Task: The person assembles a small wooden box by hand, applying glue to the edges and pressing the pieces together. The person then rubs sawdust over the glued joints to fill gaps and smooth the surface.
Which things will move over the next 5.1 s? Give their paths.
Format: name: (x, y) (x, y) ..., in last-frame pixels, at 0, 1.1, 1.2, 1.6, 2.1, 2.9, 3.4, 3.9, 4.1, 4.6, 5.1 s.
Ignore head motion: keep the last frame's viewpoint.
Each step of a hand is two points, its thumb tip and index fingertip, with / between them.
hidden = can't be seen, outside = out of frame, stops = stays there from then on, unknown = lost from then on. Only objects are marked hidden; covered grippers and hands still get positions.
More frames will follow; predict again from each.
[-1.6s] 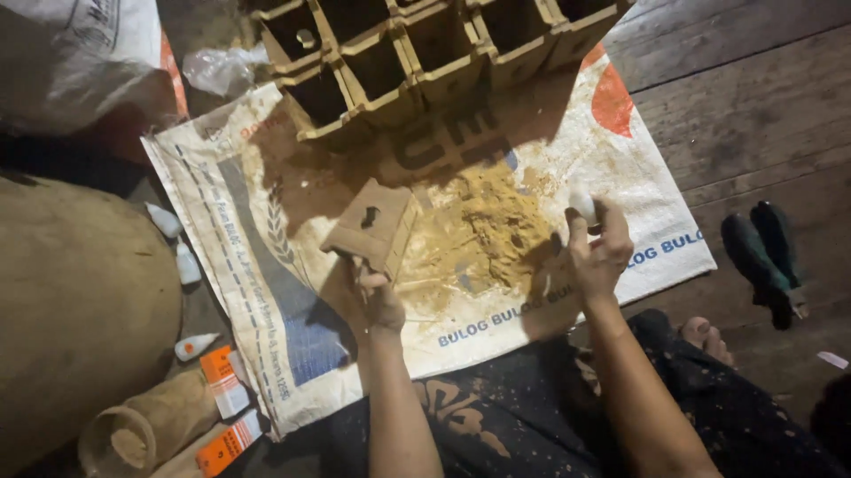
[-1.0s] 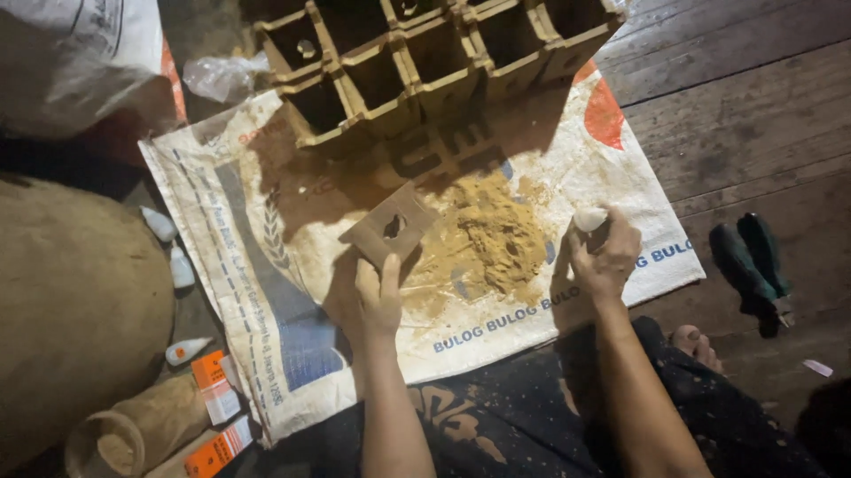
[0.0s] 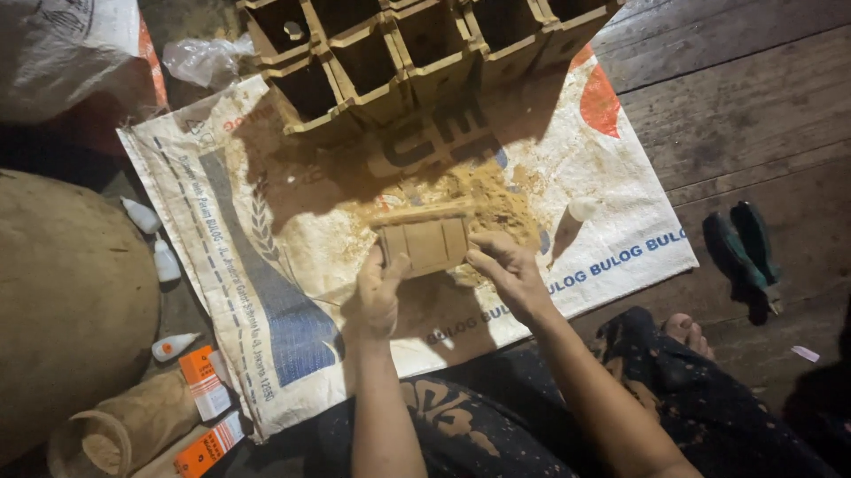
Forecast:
small grooved wooden box: (424, 239) (409, 229) (412, 231) (423, 234) stops
left hand: (411, 254)/(414, 234) (387, 243)/(396, 258) (390, 245)/(401, 256) (409, 255)/(413, 258) (406, 252)/(415, 257) (409, 250)/(414, 252) (396, 254)/(400, 265) (393, 247)/(403, 249) (395, 249)/(408, 251) (395, 247)/(408, 250) (400, 250)/(415, 247)
right hand: (460, 258)/(454, 243) (487, 239)/(490, 234) (478, 246)/(479, 239) (465, 246)/(470, 226) (464, 260)/(472, 238) (466, 248)/(470, 236) (458, 263)/(463, 232) (488, 241)/(490, 236) (454, 254)/(464, 248) (451, 251)/(472, 232) (452, 251)/(469, 233)

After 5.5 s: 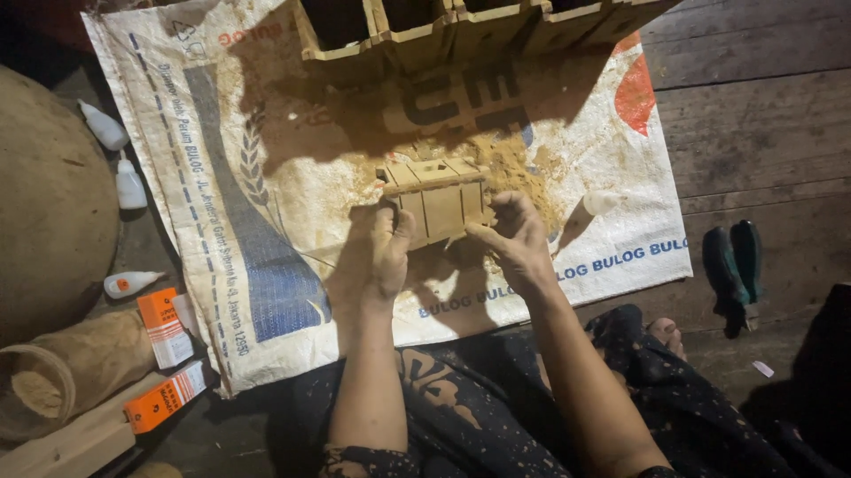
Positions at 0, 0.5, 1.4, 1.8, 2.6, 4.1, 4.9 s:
small grooved wooden box: (435, 202) (418, 192) (426, 200) (431, 202) (423, 196) (436, 194) (444, 195)
left hand: (417, 215)/(419, 220) (396, 205)/(401, 220) (394, 205)/(391, 210) (402, 209)/(393, 205) (391, 205)/(402, 192) (366, 248)/(384, 229) (402, 219)/(422, 206)
right hand: (473, 227)/(499, 200) (495, 227)/(504, 221) (432, 254)/(435, 228) (445, 247)/(449, 226) (498, 221)/(499, 221) (488, 220)/(490, 222) (408, 262)/(410, 239)

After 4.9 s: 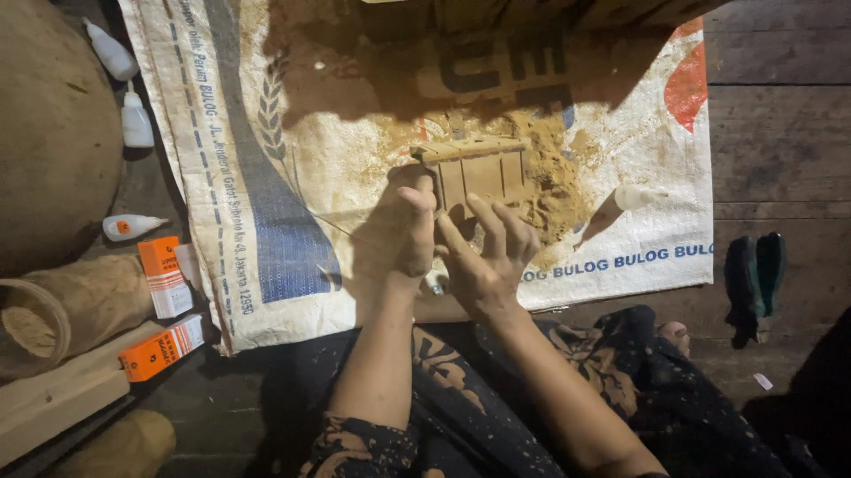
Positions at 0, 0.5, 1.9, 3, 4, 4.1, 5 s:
small grooved wooden box: (472, 177) (470, 177) (463, 177) (470, 184) (454, 176) (455, 175) (475, 180)
left hand: (426, 197)/(446, 185) (419, 196)/(445, 192) (392, 205)/(433, 201) (387, 206)/(433, 207) (394, 208)/(408, 217) (399, 209)/(409, 220) (416, 198)/(441, 220)
right hand: (433, 244)/(438, 220) (446, 245)/(449, 218) (541, 209)/(546, 210) (528, 214)/(542, 189) (455, 241)/(454, 215) (450, 240)/(446, 212) (468, 227)/(467, 226)

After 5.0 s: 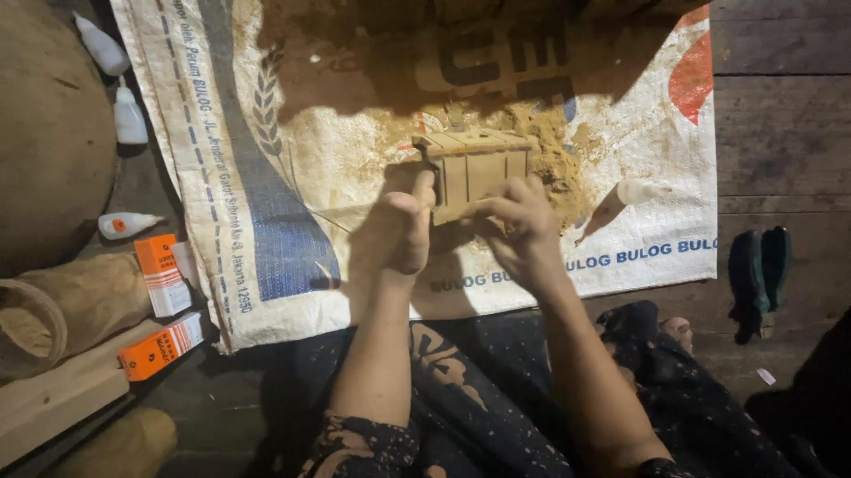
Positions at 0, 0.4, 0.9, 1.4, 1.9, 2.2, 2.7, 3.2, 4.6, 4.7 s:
small grooved wooden box: (475, 173) (482, 175) (479, 176) (477, 178) (463, 171) (466, 168) (471, 172) (464, 171) (453, 165) (454, 164)
left hand: (414, 192)/(440, 214) (430, 199)/(446, 204) (420, 202)/(444, 191) (408, 204)/(442, 177) (383, 203)/(429, 161) (381, 206)/(434, 155) (388, 219)/(418, 208) (387, 191)/(419, 162) (393, 194)/(431, 157) (391, 199)/(430, 167)
right hand: (467, 221)/(467, 219) (455, 213)/(475, 202) (468, 198)/(478, 196) (479, 192)/(478, 193) (551, 207)/(553, 211) (529, 200)/(530, 204) (499, 202)/(534, 176) (511, 200)/(530, 174) (521, 203)/(522, 203) (527, 202)/(536, 201)

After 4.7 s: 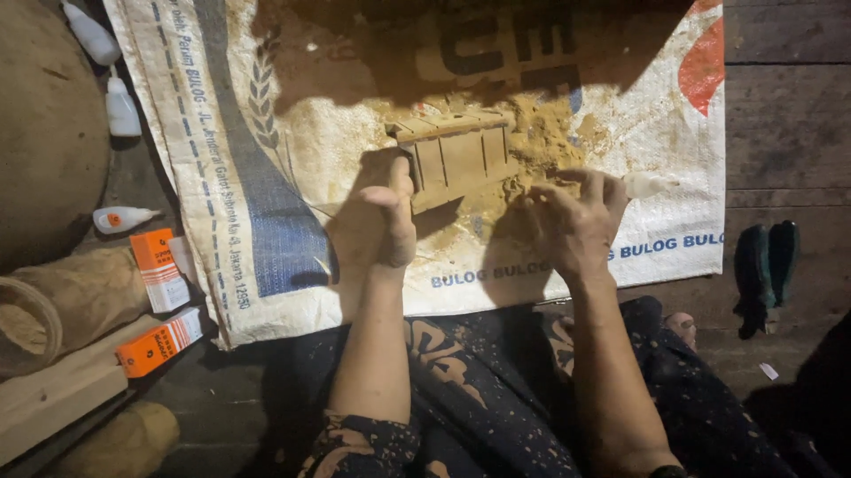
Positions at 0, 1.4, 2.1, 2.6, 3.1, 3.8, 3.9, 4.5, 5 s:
small grooved wooden box: (453, 157) (476, 169) (459, 165) (475, 171) (479, 175) (445, 157) (433, 150) stops
small white glue bottle: (645, 185) (645, 185) (645, 185) (645, 185) (645, 185) (645, 185) (645, 185) (641, 184) (529, 191)
left hand: (389, 193)/(429, 159) (397, 198)/(447, 189) (393, 188)/(443, 183) (385, 200)/(417, 199) (387, 204)/(393, 205) (353, 197)/(334, 206) (336, 200)/(319, 195) (365, 201)/(413, 153) (352, 198)/(416, 139)
right hand: (529, 195)/(537, 194) (464, 185)/(484, 177) (533, 202)/(536, 205) (461, 206)/(468, 206) (459, 206)/(467, 200) (674, 192)/(675, 198) (701, 208)/(709, 205) (623, 179)/(639, 170) (513, 197)/(531, 175)

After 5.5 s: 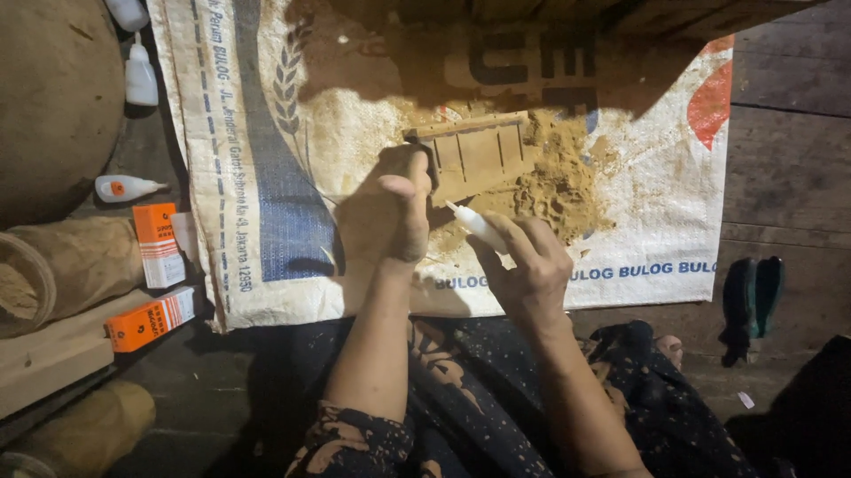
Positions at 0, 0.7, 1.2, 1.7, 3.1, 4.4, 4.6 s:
small white glue bottle: (479, 227) (468, 232) (465, 233) (466, 234) (480, 231) (517, 219) (520, 217)
left hand: (376, 186)/(443, 144) (386, 187)/(439, 147) (389, 182)/(438, 139) (390, 172)/(438, 141) (341, 213)/(389, 182) (394, 177)/(461, 132) (400, 176)/(460, 134)
right hand: (477, 235)/(486, 219) (474, 233)/(475, 226) (479, 238)/(477, 230) (474, 238)/(473, 230) (484, 231)/(484, 227) (516, 221)/(521, 216) (520, 219)/(524, 213)

